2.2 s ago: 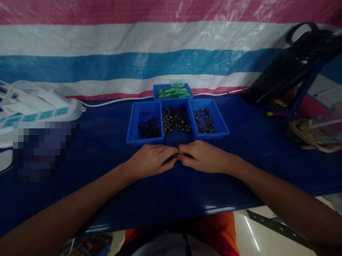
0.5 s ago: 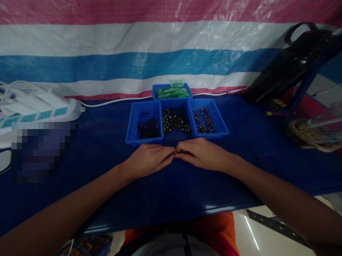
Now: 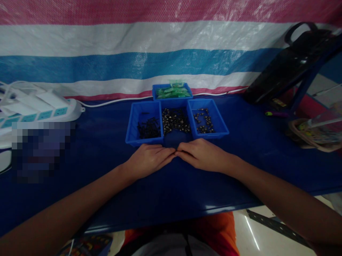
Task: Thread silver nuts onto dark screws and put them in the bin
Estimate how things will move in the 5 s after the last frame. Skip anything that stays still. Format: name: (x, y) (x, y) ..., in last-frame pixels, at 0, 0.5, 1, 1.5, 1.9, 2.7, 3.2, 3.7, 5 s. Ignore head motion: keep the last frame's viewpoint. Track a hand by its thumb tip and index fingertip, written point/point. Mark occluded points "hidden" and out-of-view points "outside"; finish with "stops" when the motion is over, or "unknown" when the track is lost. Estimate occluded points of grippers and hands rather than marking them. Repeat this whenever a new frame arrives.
left hand: (174, 157)/(174, 152) (173, 158)/(175, 153) (173, 157)/(178, 150) (172, 159)/(177, 150) (173, 159)/(176, 152) (174, 161)/(171, 161) (176, 163)/(171, 161) (175, 158)/(173, 154) (174, 159)/(172, 156)

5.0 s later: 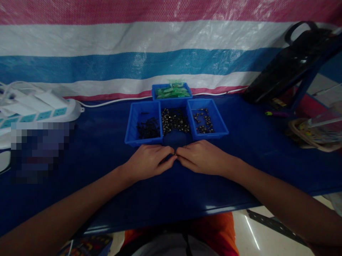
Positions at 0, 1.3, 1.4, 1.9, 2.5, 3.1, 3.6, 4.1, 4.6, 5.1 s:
right hand: (180, 158)/(183, 159) (180, 152)/(179, 152) (179, 152)/(177, 152) (180, 153)/(183, 155) (180, 152)/(181, 151) (180, 155)/(180, 156) (179, 154)/(183, 155) (180, 156)/(184, 156) (179, 154)/(181, 156) (200, 122)/(203, 122)

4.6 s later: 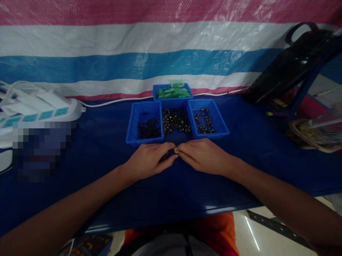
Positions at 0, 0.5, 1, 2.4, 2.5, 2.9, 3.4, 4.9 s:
left hand: (174, 158)/(174, 151) (174, 160)/(171, 158) (173, 163)/(167, 163) (173, 162)/(166, 163) (173, 162)/(166, 162) (173, 162)/(166, 162) (173, 161)/(166, 162) (170, 155)/(171, 148)
right hand: (180, 154)/(181, 156) (201, 122)/(203, 122) (185, 166)/(182, 160) (180, 153)/(180, 138) (179, 152)/(179, 137) (183, 148)/(180, 141) (182, 148)/(178, 139) (182, 154)/(180, 154)

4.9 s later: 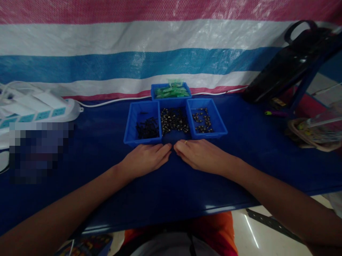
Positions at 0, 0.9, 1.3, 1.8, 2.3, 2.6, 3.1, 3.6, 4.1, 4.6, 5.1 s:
left hand: (169, 155)/(170, 148) (168, 156)/(164, 156) (170, 157)/(164, 158) (170, 156)/(164, 158) (170, 158)/(172, 153) (171, 161)/(174, 157) (171, 158)/(166, 158) (171, 158)/(167, 156) (172, 159)/(175, 152) (170, 157)/(169, 155) (170, 158)/(170, 156)

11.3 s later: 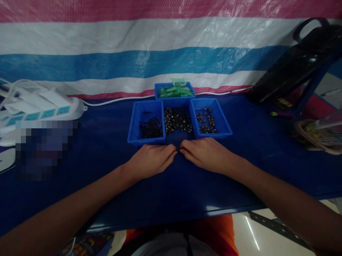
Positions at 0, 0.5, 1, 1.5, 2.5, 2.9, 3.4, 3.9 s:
left hand: (175, 155)/(171, 154) (174, 153)/(169, 155) (172, 155)/(169, 156) (173, 156)/(172, 154) (166, 149)/(165, 145) (176, 167)/(167, 165) (176, 163)/(168, 162) (174, 157)/(170, 151)
right hand: (183, 151)/(186, 152) (182, 152)/(185, 150) (181, 154)/(186, 153) (183, 155)/(186, 156) (181, 145)/(180, 129) (184, 149)/(176, 139) (185, 151)/(176, 149) (183, 153)/(172, 148)

